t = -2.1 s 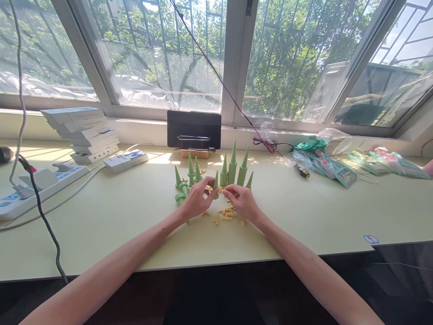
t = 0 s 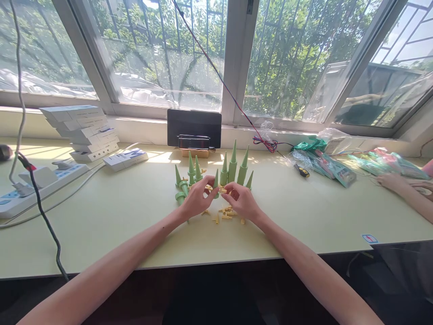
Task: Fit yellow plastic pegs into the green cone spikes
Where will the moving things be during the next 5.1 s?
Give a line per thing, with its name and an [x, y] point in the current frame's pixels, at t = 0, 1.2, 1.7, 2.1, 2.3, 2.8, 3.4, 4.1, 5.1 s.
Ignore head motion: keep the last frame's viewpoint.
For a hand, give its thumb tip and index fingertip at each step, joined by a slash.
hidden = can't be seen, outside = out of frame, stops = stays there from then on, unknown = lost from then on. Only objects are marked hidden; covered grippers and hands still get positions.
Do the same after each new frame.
right hand: [222, 194]/[224, 193] [225, 190]/[228, 203] [222, 193]/[229, 205] [220, 197]/[222, 194] [221, 196]/[222, 196] [221, 195]/[229, 202] [221, 196]/[229, 204] [222, 193]/[224, 200] [223, 192]/[231, 206]

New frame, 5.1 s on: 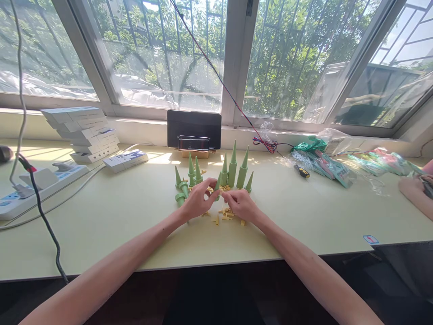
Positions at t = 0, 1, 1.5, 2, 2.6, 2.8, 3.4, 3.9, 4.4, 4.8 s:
left hand: [219, 191]/[218, 189] [219, 191]/[218, 188] [219, 192]/[218, 189] [219, 192]/[218, 188] [222, 192]/[222, 193] stops
right hand: [223, 193]/[231, 207] [224, 195]/[234, 204] [224, 194]/[232, 206] [221, 197]/[222, 201] [222, 197]/[225, 205] [222, 196]/[230, 206] [223, 196]/[232, 206] [223, 196]/[230, 207] [219, 199]/[220, 202] [219, 198]/[223, 203]

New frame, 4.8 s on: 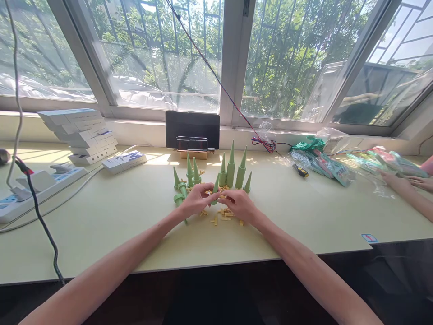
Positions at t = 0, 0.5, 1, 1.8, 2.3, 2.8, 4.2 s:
right hand: [218, 199]/[222, 204] [221, 197]/[230, 206] [221, 196]/[230, 208] [221, 196]/[229, 210] [220, 196]/[228, 210] [218, 198]/[228, 207] [219, 199]/[234, 206]

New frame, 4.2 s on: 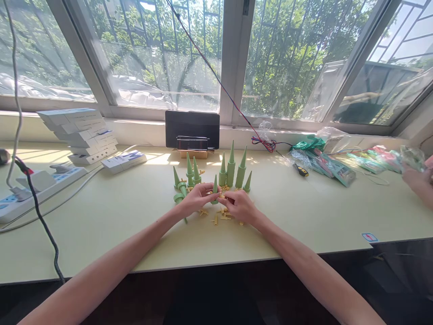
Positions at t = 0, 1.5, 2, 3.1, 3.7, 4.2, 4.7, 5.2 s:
short green cone spike: [215, 188] [215, 187] [216, 186] [220, 191] [186, 167] [188, 154] [190, 151] [192, 152]
yellow plastic peg: [221, 195] [221, 194] [220, 189] [224, 190] [199, 163] [197, 152] [197, 154] [199, 157]
left hand: [221, 195]/[222, 195] [221, 193]/[223, 192] [220, 190]/[220, 190] [222, 199]/[219, 201] [197, 171]/[196, 166] [195, 159]/[193, 160] stops
right hand: [219, 199]/[234, 206] [220, 197]/[232, 205] [222, 194]/[222, 193] [225, 193]/[224, 198] [229, 187]/[228, 189] [228, 188]/[227, 193] stops

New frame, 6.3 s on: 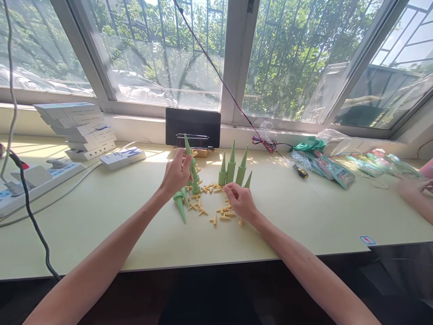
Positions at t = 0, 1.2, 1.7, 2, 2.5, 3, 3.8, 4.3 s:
short green cone spike: [188, 149] [187, 146] [186, 150] [193, 153] [202, 178] [201, 179] [200, 178] [198, 176]
tall green cone spike: [196, 178] [196, 178] [204, 175] [212, 183] stops
left hand: [195, 155]/[193, 159] [193, 153]/[193, 153] [191, 158]/[189, 155] [196, 161]/[194, 162] [202, 182]/[199, 186] [202, 183]/[201, 183] [202, 181]/[202, 177] [201, 177]/[203, 169]

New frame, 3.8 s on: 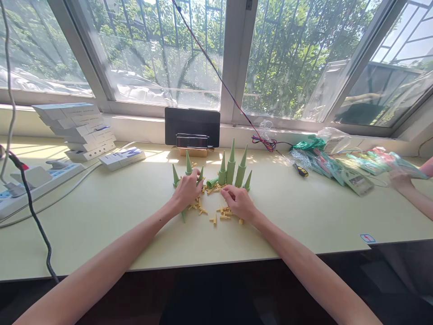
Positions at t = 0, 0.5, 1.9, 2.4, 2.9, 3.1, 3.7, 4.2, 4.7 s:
left hand: [202, 180]/[202, 177] [201, 176]/[203, 169] [204, 176]/[206, 174] [217, 185]/[220, 162] [216, 180]/[221, 165] [214, 182]/[220, 167] [210, 184]/[216, 179] [208, 185]/[214, 181] [207, 183]/[214, 182]

